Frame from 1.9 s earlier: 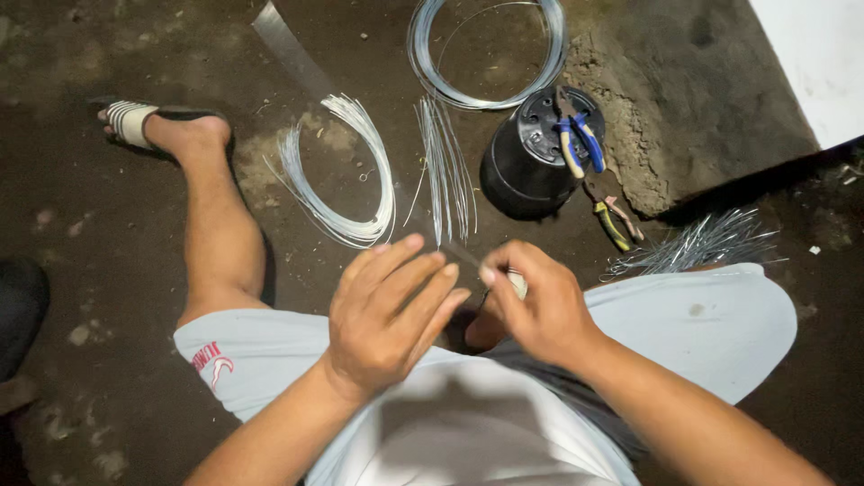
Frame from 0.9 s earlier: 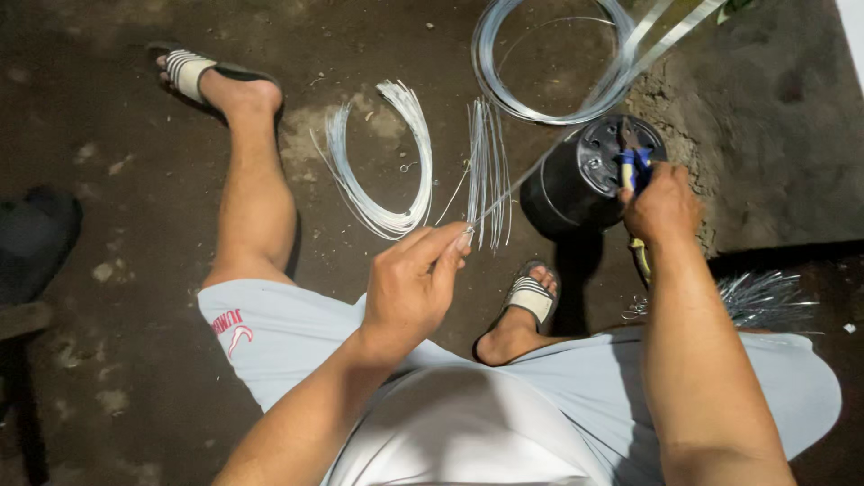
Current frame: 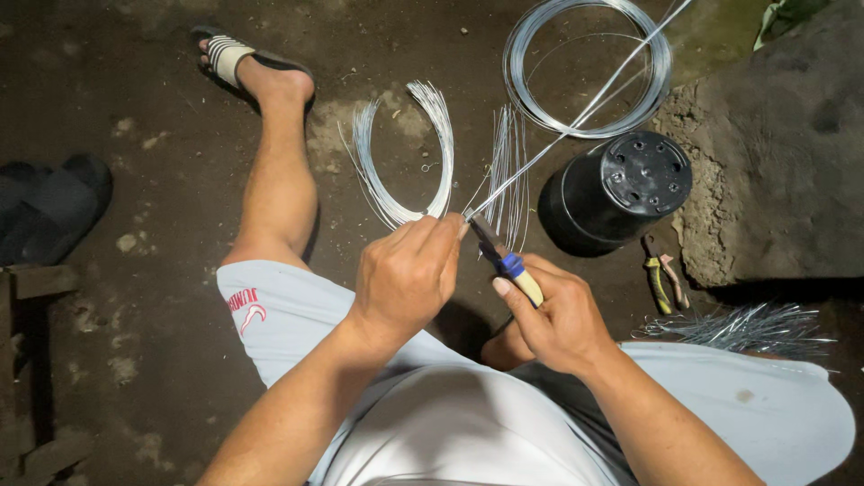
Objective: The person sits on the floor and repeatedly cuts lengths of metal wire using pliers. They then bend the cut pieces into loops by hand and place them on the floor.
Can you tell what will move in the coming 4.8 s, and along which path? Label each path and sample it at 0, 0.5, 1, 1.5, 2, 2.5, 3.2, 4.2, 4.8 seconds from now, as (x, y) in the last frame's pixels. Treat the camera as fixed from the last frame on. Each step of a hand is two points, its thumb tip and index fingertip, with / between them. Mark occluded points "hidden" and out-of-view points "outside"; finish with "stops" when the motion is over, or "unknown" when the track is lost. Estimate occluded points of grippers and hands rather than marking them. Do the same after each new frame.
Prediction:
long twisted wire piece with loop: (558, 139) (555, 137) (548, 138) (549, 135) (548, 134) (562, 140) (569, 141) (579, 147) (564, 131)
left hand: (458, 232)/(457, 224) (462, 235)/(461, 229) (466, 228)/(475, 233) (459, 227)/(478, 242) (459, 229)/(478, 243) (462, 230)/(478, 248) (458, 228)/(474, 245) (464, 249)/(477, 265) (472, 246)/(464, 228)
right hand: (501, 287)/(502, 275) (508, 284)/(515, 276) (502, 281)/(506, 262) (497, 287)/(503, 284) (502, 283)/(502, 256) (509, 292)/(502, 285) (504, 289)/(505, 267) (508, 294)/(508, 284) (510, 278)/(511, 267)

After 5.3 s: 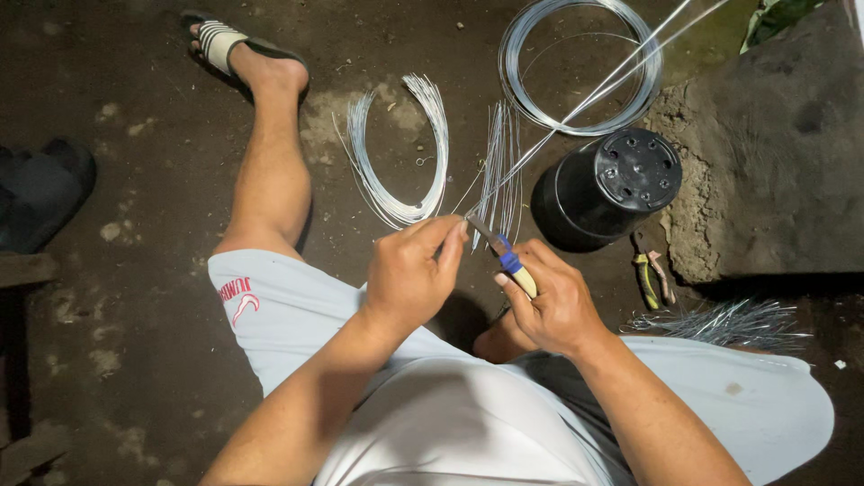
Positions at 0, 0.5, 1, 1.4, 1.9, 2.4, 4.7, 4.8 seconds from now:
blue and cream handled pliers: (509, 259) (506, 258) (634, 177) (646, 165) (644, 179) stops
long twisted wire piece with loop: (556, 130) (543, 128) (529, 124) (517, 127) (494, 138) (440, 175) hidden hidden
left hand: (461, 230)/(463, 221) (455, 229)/(465, 226) (461, 221)/(472, 220) (480, 240)/(487, 238) (472, 245)/(480, 236) (468, 255)/(478, 248) (396, 254)/(396, 250) (398, 252)/(395, 250)
right hand: (501, 280)/(505, 267) (502, 280)/(507, 272) (613, 193)/(636, 199) (622, 186)/(657, 181) (482, 248)/(480, 254) (487, 260)/(488, 270) (757, 321)/(761, 318) (691, 288)/(696, 283)

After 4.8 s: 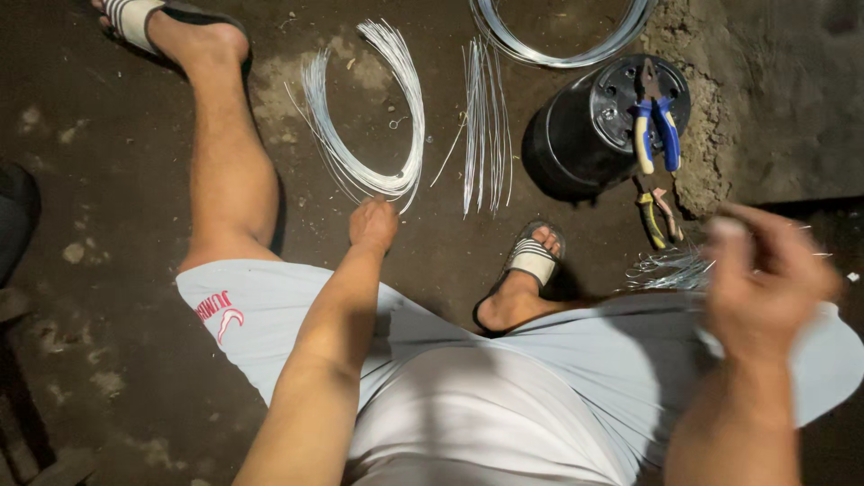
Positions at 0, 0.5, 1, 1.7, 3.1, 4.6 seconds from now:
long curved wire strand: hidden (398, 183) (486, 251) (447, 292) (506, 216) (386, 231)
left hand: (391, 214)/(388, 212) (411, 194)/(408, 191) (480, 261)/(477, 236) (343, 138)/(360, 126) (496, 225)/(499, 212) (231, 158)/(244, 151)
right hand: (717, 229)/(722, 222) (495, 235)/(498, 229) (523, 204)/(528, 175) (522, 234)/(517, 212) (516, 213)/(531, 197) (506, 265)/(517, 259)

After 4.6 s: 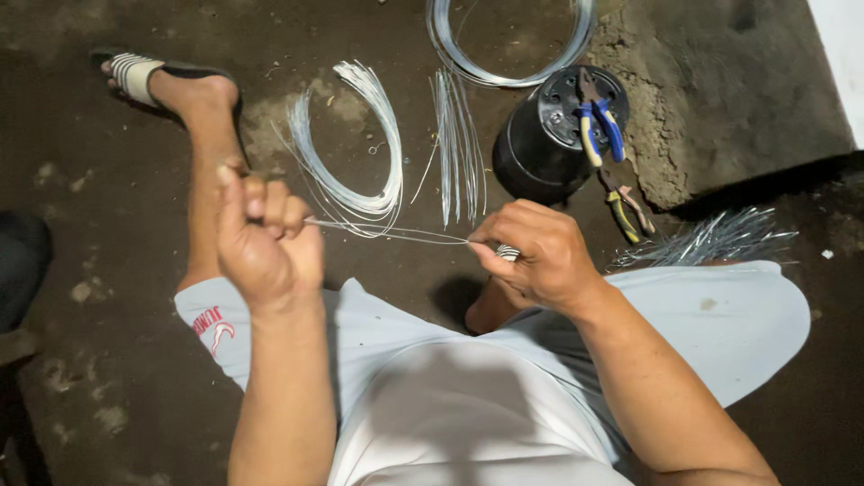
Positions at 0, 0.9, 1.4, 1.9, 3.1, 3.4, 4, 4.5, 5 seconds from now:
long curved wire strand: (362, 227) (339, 210) (358, 230) (414, 183) (456, 218) (470, 261) (464, 217) (426, 202) (457, 205)
left hand: (220, 174)/(231, 166) (187, 181)/(201, 165) (461, 237)/(454, 216) (461, 227)/(463, 225) (463, 246)/(457, 261) (470, 264)/(462, 266) (473, 257)/(465, 280) (472, 266)/(467, 268) (472, 261)/(464, 280)
right hand: (475, 249)/(483, 241) (493, 241)/(494, 239) (477, 232)/(476, 236) (483, 236)/(477, 240) (489, 268)/(482, 252) (491, 263)/(486, 276) (493, 300)/(488, 264) (494, 265)/(492, 270) (487, 281)/(487, 265)

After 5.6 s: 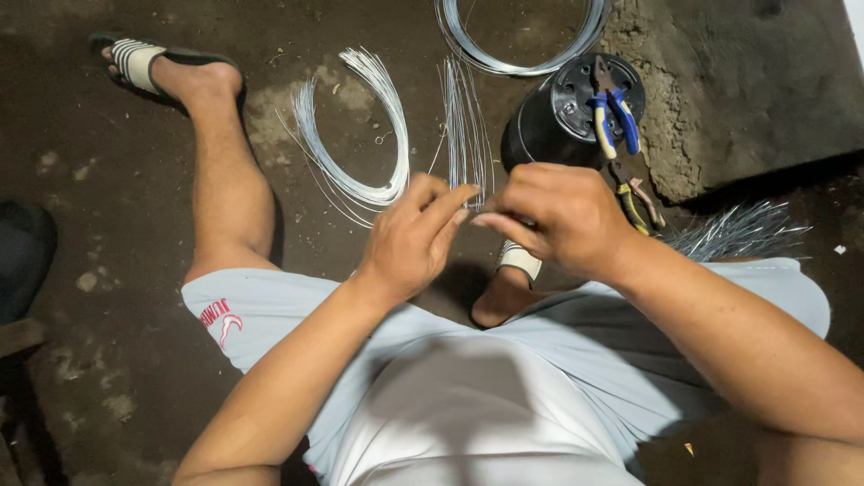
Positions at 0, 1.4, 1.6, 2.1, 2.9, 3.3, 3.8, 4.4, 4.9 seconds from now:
long curved wire strand: (471, 211) (394, 206) (396, 206) (392, 204) (354, 166) (382, 181) (403, 172) (404, 176) (452, 137)
short straight wire strand: hidden hidden hidden (485, 151) (453, 189) (445, 201) (417, 228) (413, 235) (440, 173)
left hand: (465, 211)/(470, 180) (397, 227)/(410, 231) (400, 227)/(413, 231) (394, 220)/(411, 222) (360, 198)/(375, 196) (385, 203)/(402, 202) (405, 199)/(422, 189) (403, 200)/(420, 193) (412, 221)/(426, 229)
right hand: (486, 236)/(500, 213) (461, 210)/(464, 207) (469, 203)/(471, 203) (491, 189)/(494, 200) (507, 253)/(508, 263) (481, 256)/(485, 265) (427, 283)/(434, 292) (433, 282)/(428, 294) (494, 171)/(481, 163)

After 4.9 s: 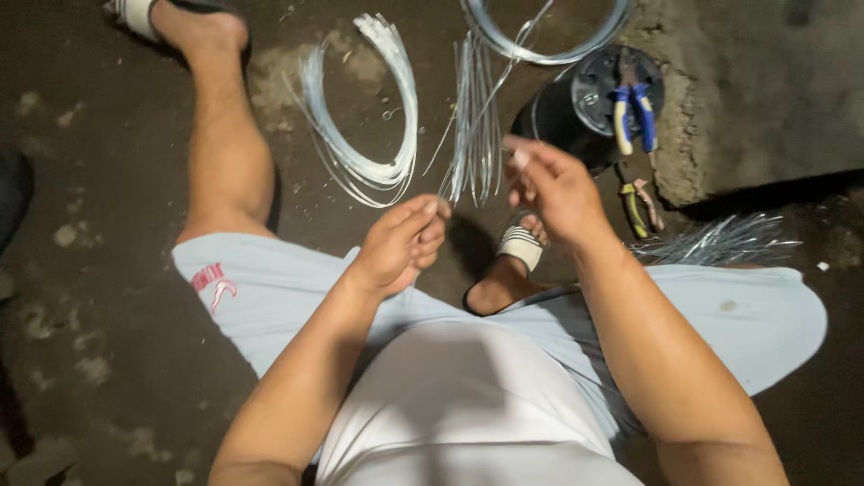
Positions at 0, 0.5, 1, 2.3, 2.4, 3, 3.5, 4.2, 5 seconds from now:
long curved wire strand: (479, 121) (497, 161) (483, 183) (461, 224) (461, 224) (456, 222) (475, 243) (479, 234) (470, 235)
short straight wire strand: (462, 159) (476, 183) (483, 183) (479, 217) (479, 218) (473, 220) (495, 243) (494, 232) (484, 233)
left hand: (429, 208)/(442, 217) (427, 231)/(437, 246) (480, 188)/(482, 196) (478, 225)/(481, 212) (477, 225)/(480, 213) (470, 224)/(473, 217) (482, 254)/(490, 244) (481, 242)/(487, 227) (472, 241)/(478, 227)
right hand: (519, 162)/(504, 152) (545, 113)/(537, 120) (498, 170)/(491, 175) (527, 192)/(515, 201) (525, 194)/(514, 202) (492, 240)/(489, 224) (509, 229)/(507, 222) (513, 259)/(517, 244) (506, 255)/(495, 257)

